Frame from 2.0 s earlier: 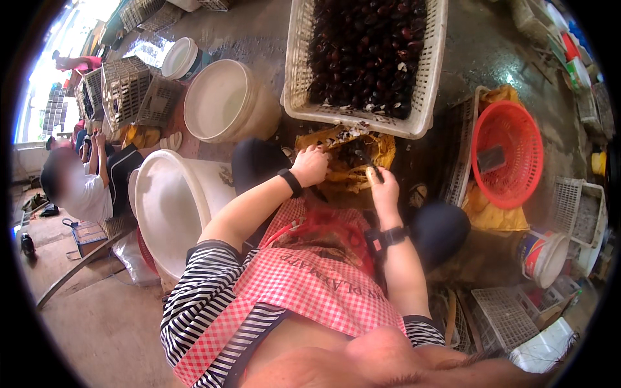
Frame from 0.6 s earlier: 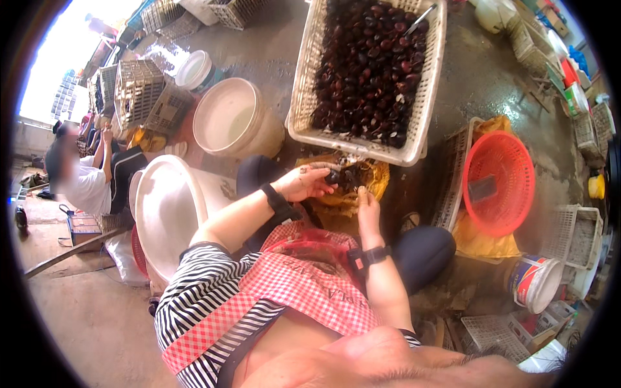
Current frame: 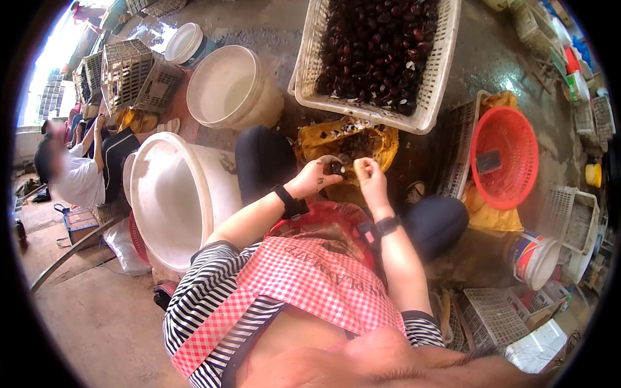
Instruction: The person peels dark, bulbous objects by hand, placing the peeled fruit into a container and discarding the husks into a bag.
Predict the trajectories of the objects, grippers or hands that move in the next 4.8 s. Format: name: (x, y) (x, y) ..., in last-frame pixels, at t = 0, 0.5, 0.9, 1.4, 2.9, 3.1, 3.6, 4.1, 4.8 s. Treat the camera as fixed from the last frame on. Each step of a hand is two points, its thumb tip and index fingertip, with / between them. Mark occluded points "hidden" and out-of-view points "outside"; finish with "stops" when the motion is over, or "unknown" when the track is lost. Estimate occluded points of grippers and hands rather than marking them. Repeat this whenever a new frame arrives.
small peeling knife: (350, 167) (348, 167) (346, 167) (342, 167) (343, 167) (350, 164) (360, 155) (354, 162) (345, 173)
left hand: (342, 179)/(342, 166) (342, 184)/(343, 169) (334, 175)/(333, 156) (336, 180)/(335, 161) (339, 177)/(338, 164) (340, 179)/(339, 166) (342, 181)/(343, 170) (333, 171)/(337, 161) (332, 170)/(338, 160)
right hand: (354, 165)/(359, 164) (356, 163)/(365, 163) (354, 163)/(362, 162) (348, 168)/(347, 173) (344, 171)/(347, 170) (354, 162)/(355, 165) (358, 161)/(367, 158) (358, 162)/(364, 164) (351, 165)/(358, 162)

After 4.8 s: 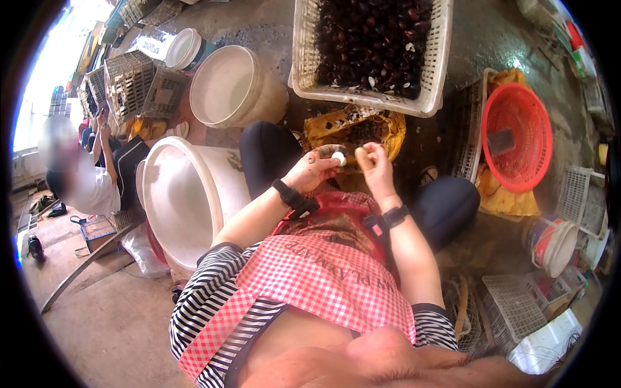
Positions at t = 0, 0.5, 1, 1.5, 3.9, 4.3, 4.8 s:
water chestnut: (338, 159) (343, 161) (337, 161) (342, 161) (325, 150) (344, 163) (347, 170)
small peeling knife: (350, 163) hidden hidden hidden hidden (475, 119) (420, 124)
left hand: (337, 160)/(342, 150) (343, 164)/(347, 155) (343, 162)/(348, 155) (343, 162)/(350, 157) (327, 157)/(335, 145) (348, 165)/(355, 156) (350, 173)/(359, 165)

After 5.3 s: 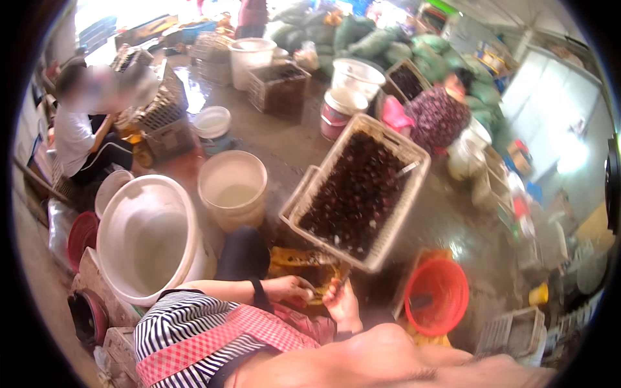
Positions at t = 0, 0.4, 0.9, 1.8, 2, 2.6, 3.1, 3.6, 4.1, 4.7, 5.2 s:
water chestnut: (309, 294) (303, 296) (303, 297) (305, 300) (303, 299) (304, 294) (305, 289) (301, 286) (295, 280) (298, 283) (301, 283)
left hand: (307, 296)/(311, 295) (305, 298)/(310, 297) (306, 300)/(310, 300) (306, 301)/(310, 302) (305, 301)/(309, 302) (305, 294)/(309, 288) (306, 290)/(311, 289) (300, 286)/(305, 284) stops
right hand: (342, 281)/(330, 283) (338, 280)/(327, 283) (336, 283)/(326, 286) (333, 285)/(323, 287) (333, 286)/(322, 288) (307, 292)/(302, 288) (312, 289)/(309, 284) (317, 286)/(311, 286) (317, 282)/(320, 281) (308, 282)/(314, 281) (318, 282)/(321, 283)

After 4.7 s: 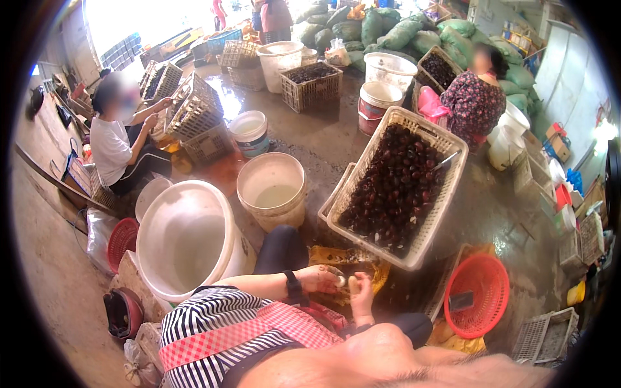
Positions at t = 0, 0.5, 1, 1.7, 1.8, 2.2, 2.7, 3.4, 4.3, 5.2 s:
small peeling knife: hidden hidden hidden (351, 283) (350, 282) (348, 284) (343, 281) (333, 278) hidden hidden
right hand: (352, 280)/(358, 279) (362, 280)/(365, 280) (366, 279)/(363, 279) (357, 279)/(361, 281) (358, 279)/(359, 281) (355, 280)/(359, 280) stops

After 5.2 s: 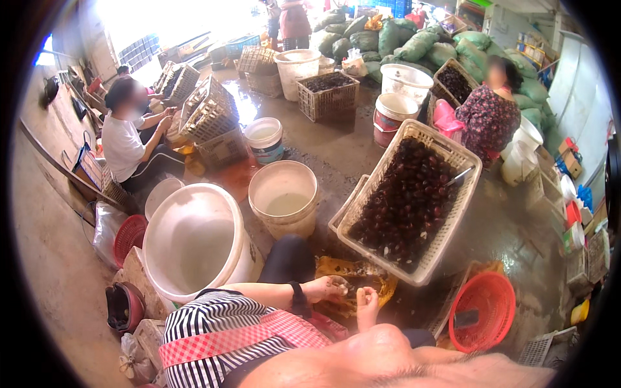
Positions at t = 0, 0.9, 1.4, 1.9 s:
water chestnut: (343, 289) (343, 274) (349, 281) (339, 279)
small peeling knife: hidden (361, 292) (344, 286) (367, 281)
left hand: (346, 291)/(349, 288) (345, 276)/(347, 269) (347, 282)/(352, 279) (337, 276)/(342, 272)
right hand: (357, 293)/(363, 292) (371, 291)/(369, 292) (351, 291)/(365, 284) (370, 287)/(375, 288)

